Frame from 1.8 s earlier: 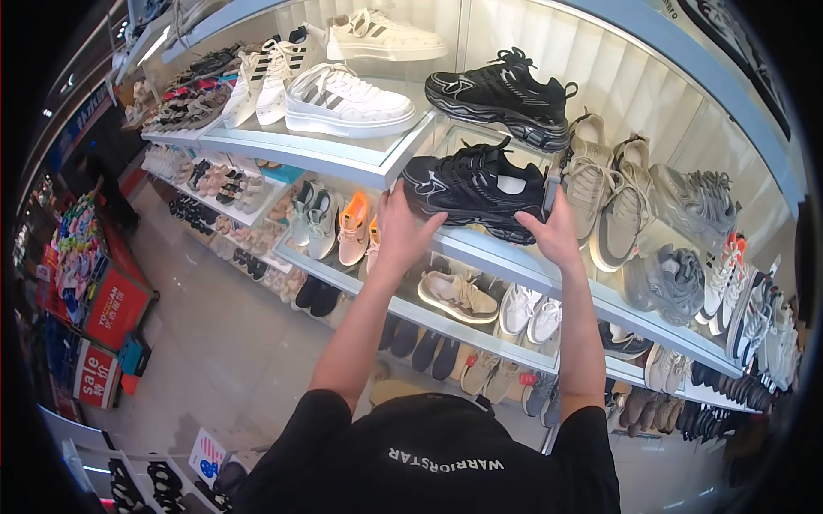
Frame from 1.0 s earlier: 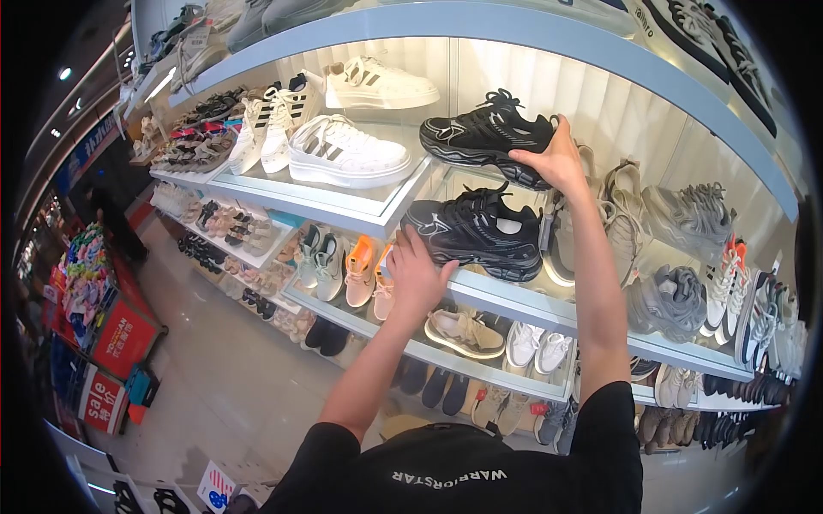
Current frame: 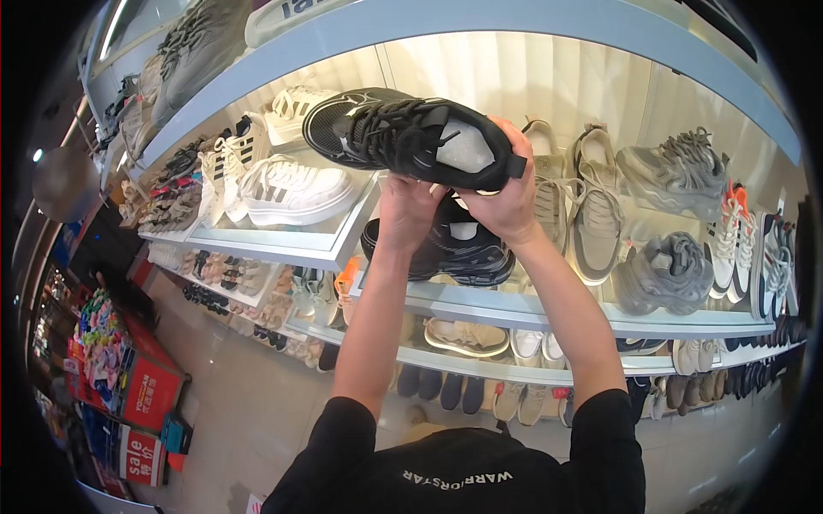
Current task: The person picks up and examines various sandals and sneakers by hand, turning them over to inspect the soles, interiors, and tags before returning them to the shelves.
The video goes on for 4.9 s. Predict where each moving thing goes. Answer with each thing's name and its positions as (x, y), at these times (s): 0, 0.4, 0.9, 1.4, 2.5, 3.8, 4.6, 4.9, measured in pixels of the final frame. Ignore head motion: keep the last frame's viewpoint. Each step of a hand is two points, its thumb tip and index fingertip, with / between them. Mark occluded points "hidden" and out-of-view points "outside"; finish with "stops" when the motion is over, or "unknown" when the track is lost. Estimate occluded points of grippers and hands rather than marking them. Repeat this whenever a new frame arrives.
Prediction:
black chunky sneaker: (411, 139) (377, 186) (354, 201) (359, 204) (433, 124) (435, 132) (440, 134) (443, 134)
left hand: (390, 178)/(420, 142) (363, 167)/(387, 146) unknown
right hand: (454, 174)/(502, 124) (434, 212)/(454, 153) (427, 217)/(428, 178) (425, 218)/(426, 179) (470, 163)/(504, 113) (482, 152)/(498, 108) (494, 171)/(510, 131) (493, 173)/(509, 132)

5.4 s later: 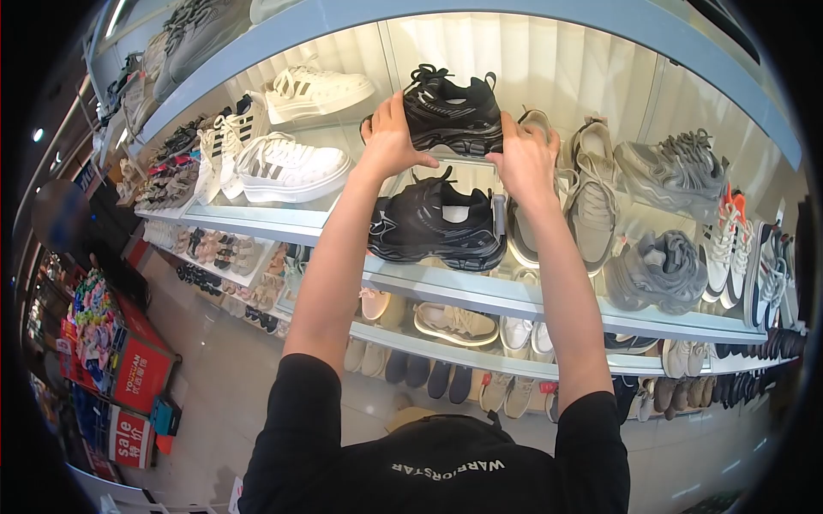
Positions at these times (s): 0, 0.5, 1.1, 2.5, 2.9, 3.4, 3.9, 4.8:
beige and grey lace-up sneaker: (521, 212) (521, 212) (521, 212) (523, 193) (523, 194) (525, 198) (514, 207) (518, 348)
left hand: (432, 161)/(398, 91) (432, 160)/(402, 93) (428, 136)/(396, 99) (424, 134)/(410, 99) (421, 132)/(397, 86) (422, 215)/(401, 190) (421, 218)/(402, 191) (409, 219)/(386, 192)
right hand: (493, 156)/(508, 114) (503, 159)/(511, 113) (522, 155)/(538, 137) (527, 153)/(530, 145) (526, 152)/(530, 144) (514, 148)/(528, 144) (511, 148)/(528, 140) (578, 201)/(602, 189)

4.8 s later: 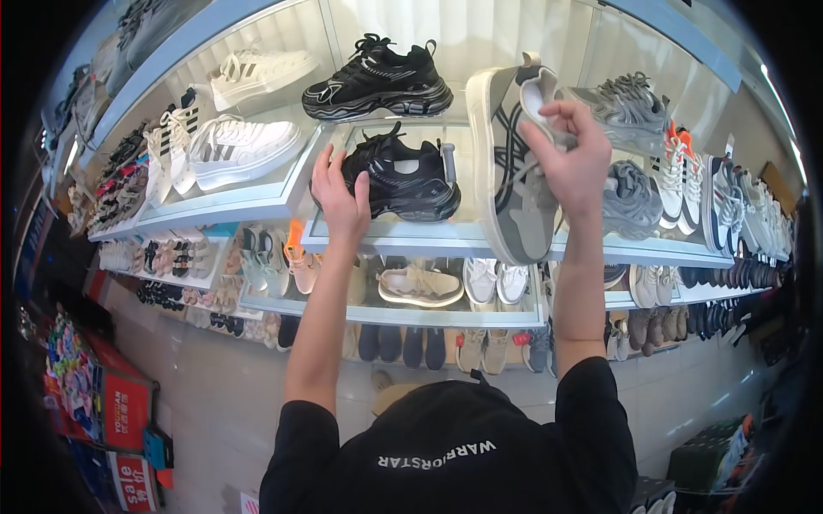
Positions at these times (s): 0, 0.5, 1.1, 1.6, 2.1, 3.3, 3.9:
beige and grey lace-up sneaker: (516, 161) (448, 245) (495, 230) (504, 153) (486, 139) stops
left hand: (365, 172)/(340, 150) (431, 265)/(463, 246) (463, 254)/(468, 248) (392, 207)/(396, 199) (393, 215)/(397, 216) stops
right hand: (527, 125)/(547, 113) (442, 342)/(458, 343) (487, 278)/(513, 255) (503, 117)/(511, 109) (470, 101)/(472, 93) (469, 95)/(475, 86) (461, 73)/(475, 67)

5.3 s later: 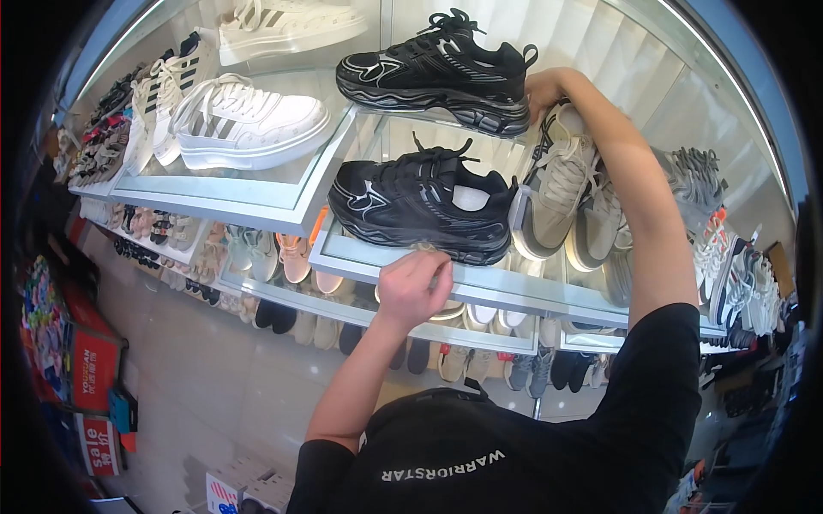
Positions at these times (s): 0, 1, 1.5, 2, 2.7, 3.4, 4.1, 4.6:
right hand: (532, 125)/(513, 110) (571, 149)/(588, 148) (615, 166)/(624, 146) (611, 159)/(621, 164) (565, 162)/(582, 145) (565, 164)/(581, 145) (593, 81)/(600, 84) (573, 118)/(569, 112)

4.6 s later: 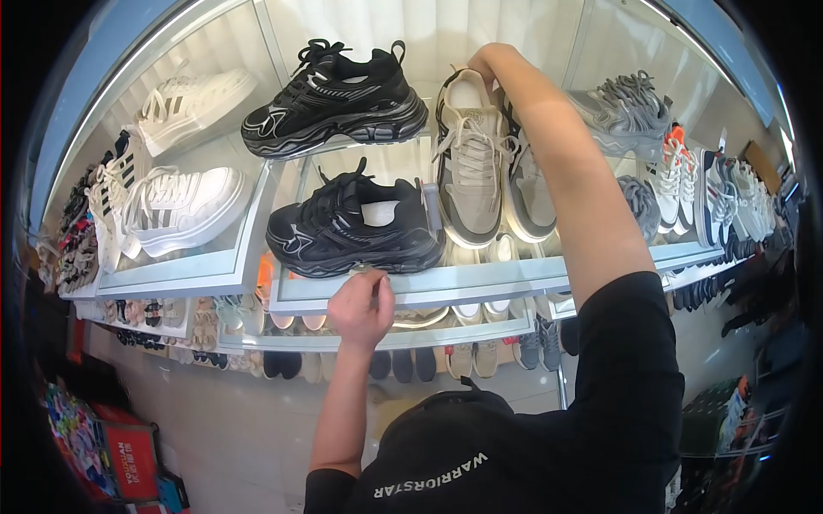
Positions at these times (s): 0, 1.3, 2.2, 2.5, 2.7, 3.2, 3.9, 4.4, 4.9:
beige and grey lace-up sneaker: (469, 159) (481, 158) (470, 181) (470, 181) (470, 181) (470, 181) (470, 181) hidden hidden
pink sneaker with orange collar: (314, 321) (314, 321) (314, 321) (314, 321) (314, 321) (314, 321) (290, 299) (305, 291) (288, 333)
left hand: (381, 277)/(381, 274) (382, 279)/(381, 276) (379, 277)/(381, 274) (377, 297)/(383, 288) (361, 378)/(366, 367) (295, 463)/(298, 453) (272, 444)/(276, 433) (258, 441)/(263, 431) (217, 426)/(225, 416)
right hand: (482, 92)/(479, 87) (480, 86)/(482, 81) (467, 299)/(462, 284) (436, 402)/(433, 395) (443, 410)/(444, 401) (318, 449)/(319, 436) (287, 326)/(293, 296) (295, 294)/(302, 284) (273, 329)/(281, 323)

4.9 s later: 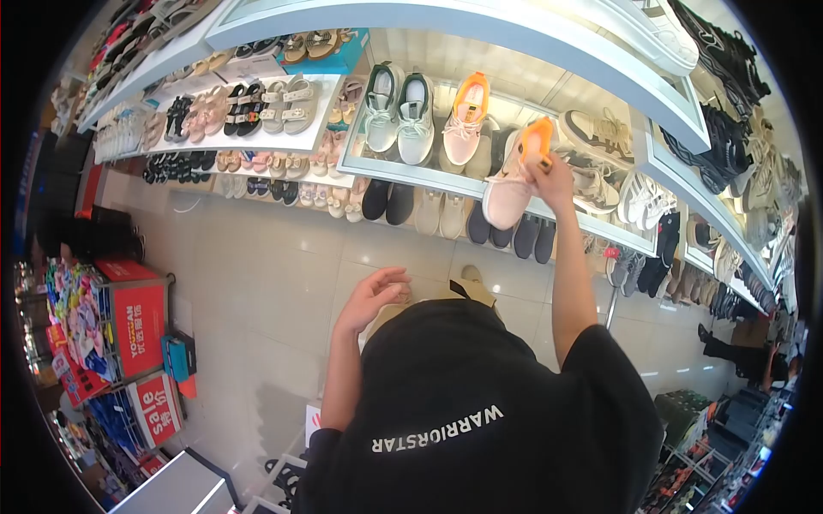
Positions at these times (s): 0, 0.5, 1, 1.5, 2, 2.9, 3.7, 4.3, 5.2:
pink sneaker with orange collar: (518, 173) (434, 255) (342, 271) (301, 289) (341, 270) (336, 255) (350, 255) (348, 258) (350, 266)
left hand: (398, 286)/(404, 269) (389, 252)/(427, 263) (321, 273)/(359, 257) (308, 310)/(319, 248) (336, 321)/(336, 256) (313, 262)/(342, 246) (337, 291)/(321, 242) (309, 256)/(312, 221) (309, 264)/(316, 229)
right hand: (530, 164)/(537, 160) (434, 283)/(441, 278) (355, 363)/(351, 346) (356, 363)/(342, 350) (370, 344)/(368, 321) (342, 303)/(343, 279) (363, 283)/(370, 266) (354, 300)/(362, 290) (355, 308)/(365, 297)

